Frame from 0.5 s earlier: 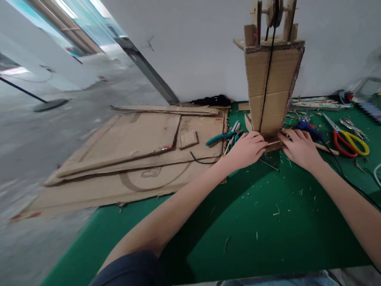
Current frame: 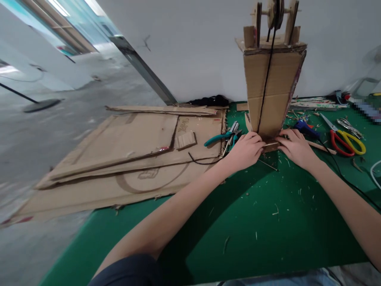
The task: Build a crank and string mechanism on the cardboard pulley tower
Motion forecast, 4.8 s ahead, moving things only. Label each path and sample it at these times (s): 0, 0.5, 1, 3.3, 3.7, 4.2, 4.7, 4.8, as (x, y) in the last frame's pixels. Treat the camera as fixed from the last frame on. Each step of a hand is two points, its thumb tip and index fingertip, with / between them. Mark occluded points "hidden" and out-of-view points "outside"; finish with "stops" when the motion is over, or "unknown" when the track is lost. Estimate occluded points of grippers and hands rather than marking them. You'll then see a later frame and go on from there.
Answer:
cardboard pulley tower: (272, 85) (272, 85) (272, 85) (261, 85) (264, 83) stops
blue hot glue gun: (305, 128) (305, 128) (305, 128) (318, 134) (286, 173) (277, 169) stops
left hand: (263, 148)/(265, 148) (263, 150)/(267, 148) (264, 150)/(267, 149) (256, 146)/(265, 137) (254, 141)/(273, 140) (259, 145)/(273, 143) (263, 148)/(272, 148) (264, 147)/(273, 148)
right hand: (280, 147)/(276, 140) (278, 148)/(274, 142) (273, 149)/(268, 143) (306, 140)/(308, 136) (296, 172)/(291, 166) (287, 171)/(286, 167) stops

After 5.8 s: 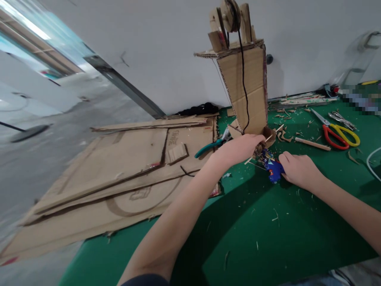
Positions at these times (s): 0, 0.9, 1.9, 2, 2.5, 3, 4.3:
blue hot glue gun: (273, 168) (274, 169) (275, 170) (274, 170) (298, 152) (299, 114) (277, 123)
left hand: (251, 147)/(264, 144) (251, 147)/(267, 143) (254, 145)/(264, 139) (259, 142)/(259, 141) (258, 136)/(252, 139) (241, 134)/(240, 136) (261, 145)/(259, 135)
right hand: (284, 169)/(284, 165) (286, 169)/(285, 166) (285, 170)/(284, 165) (285, 170)/(284, 166) (299, 156)/(298, 149) (289, 116)/(290, 118) (274, 129)/(278, 130)

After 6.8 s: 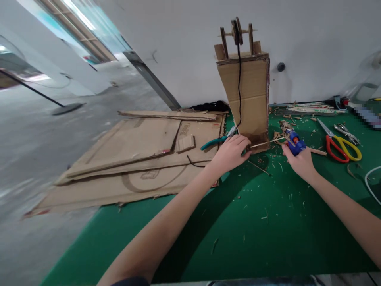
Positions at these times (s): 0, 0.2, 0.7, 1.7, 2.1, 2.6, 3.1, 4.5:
blue hot glue gun: (295, 142) (292, 147) (294, 144) (292, 147) (278, 151) (272, 151) (273, 150) (271, 156)
right hand: (282, 145)/(284, 145) (279, 152)/(280, 151) (279, 148)/(281, 147) (278, 153)/(279, 149) (270, 160)/(275, 163) (264, 161)/(272, 168) (263, 160)/(271, 172) (256, 164)/(261, 166)

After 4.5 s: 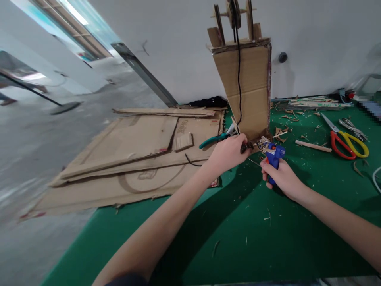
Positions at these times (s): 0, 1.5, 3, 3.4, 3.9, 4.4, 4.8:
left hand: (248, 149)/(246, 145) (249, 149)/(247, 146) (247, 147)/(245, 147) (245, 142)/(242, 148) (247, 146)/(243, 142) (243, 141)/(239, 148) (243, 140)/(237, 151)
right hand: (258, 163)/(263, 165) (259, 163)/(264, 169) (260, 163)/(266, 173) (261, 163)/(266, 175) (261, 163)/(266, 174) (261, 163)/(266, 173) (262, 164)/(264, 168)

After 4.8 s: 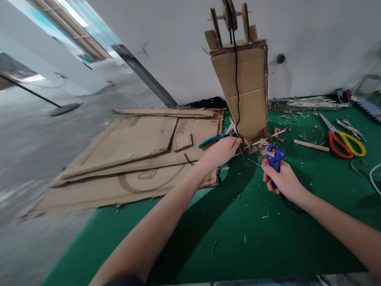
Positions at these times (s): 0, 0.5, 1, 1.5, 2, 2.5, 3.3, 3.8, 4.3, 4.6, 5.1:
blue hot glue gun: (274, 156) (312, 120) (303, 128) stops
left hand: (242, 140)/(236, 150) (234, 134)/(232, 137) (243, 155)/(241, 145) (246, 152)/(245, 138) (244, 154)/(244, 149) (244, 152)/(245, 147) (243, 152)/(245, 147) (243, 153)/(244, 148) (243, 150)/(244, 148) (243, 149)/(244, 150) (242, 148)/(243, 151)
right hand: (260, 163)/(263, 167) (310, 128)/(316, 118) (305, 130)/(310, 125) (281, 141)/(286, 137) (288, 158)/(286, 158) (265, 145)/(260, 144) (261, 148)/(256, 142) (261, 147)/(256, 140) (261, 145)/(259, 144) (260, 144)/(256, 141) (258, 144)/(255, 145)

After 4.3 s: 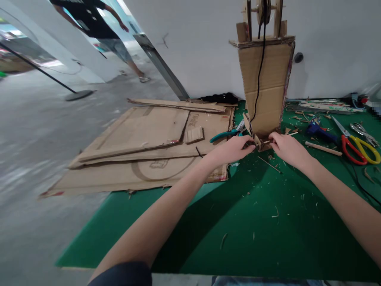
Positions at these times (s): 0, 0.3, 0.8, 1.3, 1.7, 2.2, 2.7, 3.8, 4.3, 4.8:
small cardboard scrap: (288, 131) (288, 131) (288, 131) (288, 131) (288, 131) (288, 131) (288, 131) (288, 131) (271, 136) (276, 125)
right hand: (273, 143)/(270, 142) (272, 142)/(267, 140) (270, 142)/(266, 144) (268, 143)/(261, 144) (271, 140)/(266, 143) (270, 142)/(265, 145) (270, 141)/(265, 145) (267, 141)/(262, 144) (271, 131)/(268, 129) (276, 118)/(277, 114)

